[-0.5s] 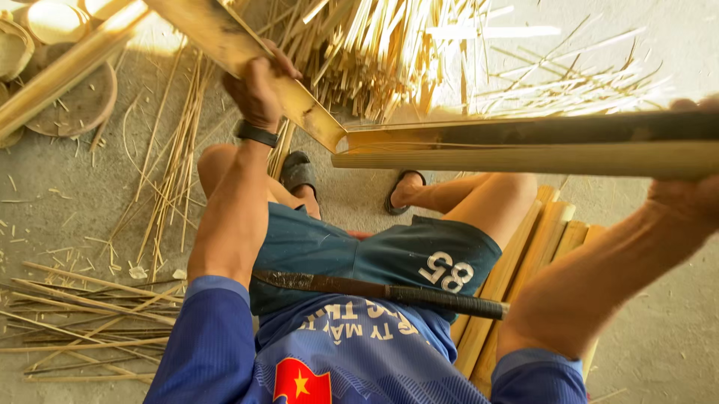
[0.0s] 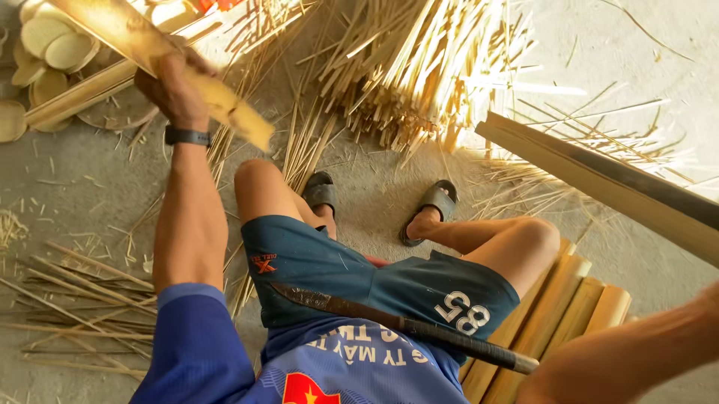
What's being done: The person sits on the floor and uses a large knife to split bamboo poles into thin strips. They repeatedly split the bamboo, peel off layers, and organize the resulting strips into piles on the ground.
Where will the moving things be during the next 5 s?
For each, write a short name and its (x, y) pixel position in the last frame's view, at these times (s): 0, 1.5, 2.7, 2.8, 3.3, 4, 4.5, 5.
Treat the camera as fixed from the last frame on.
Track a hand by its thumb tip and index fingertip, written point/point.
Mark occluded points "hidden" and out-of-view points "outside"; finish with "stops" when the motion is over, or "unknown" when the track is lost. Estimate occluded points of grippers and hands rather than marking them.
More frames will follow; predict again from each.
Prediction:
large knife with dark handle: (402, 325) (412, 320) (438, 261) (433, 268) (433, 281) (407, 247) (370, 245) (363, 231)
bamboo half with mottled inside: (157, 56) (299, 79) (344, 243) (347, 251) (290, 222) (334, 174) (339, 181) (337, 180)
bamboo half with dark edge: (612, 185) (348, 269) stops
left hand: (168, 46)/(153, 38) (306, 78)/(297, 71) (346, 234)/(353, 228) (344, 225)/(356, 227) (257, 216)/(276, 216) (335, 174)/(333, 166) (353, 185)/(353, 176) (352, 180)/(351, 173)
right hand: (694, 213)/outside (434, 326)/(421, 311) (447, 261)/(445, 285) (440, 260)/(438, 283) (440, 266)/(437, 279) (410, 219)/(400, 186) (373, 206)/(366, 171) (377, 210)/(371, 174)

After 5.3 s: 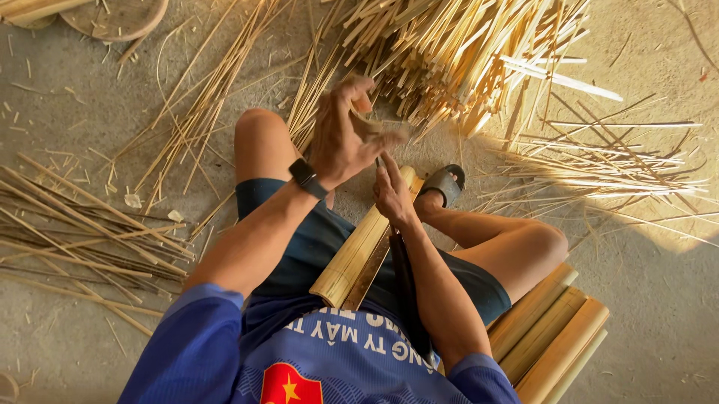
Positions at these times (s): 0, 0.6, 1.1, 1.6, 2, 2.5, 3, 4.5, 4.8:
large knife with dark handle: (398, 233) (402, 219) (410, 234) (420, 246) (596, 272) (421, 229) (403, 228) (395, 239) (401, 240)
bamboo half with mottled inside: (376, 130) (298, 125) (228, 121) (234, 152) (224, 150) (379, 132) (376, 158) (367, 176) (375, 184)
thin bamboo sliver: hidden hidden (430, 146) (436, 175) hidden hidden hidden hidden hidden
right hand: (379, 169)/(382, 151) (399, 182)/(409, 144) (401, 182)/(421, 156) (409, 188)/(410, 176) (605, 220)/(638, 210) (414, 197)/(435, 148) (391, 202)/(409, 148) (389, 215)/(410, 153) (392, 224)/(412, 163)

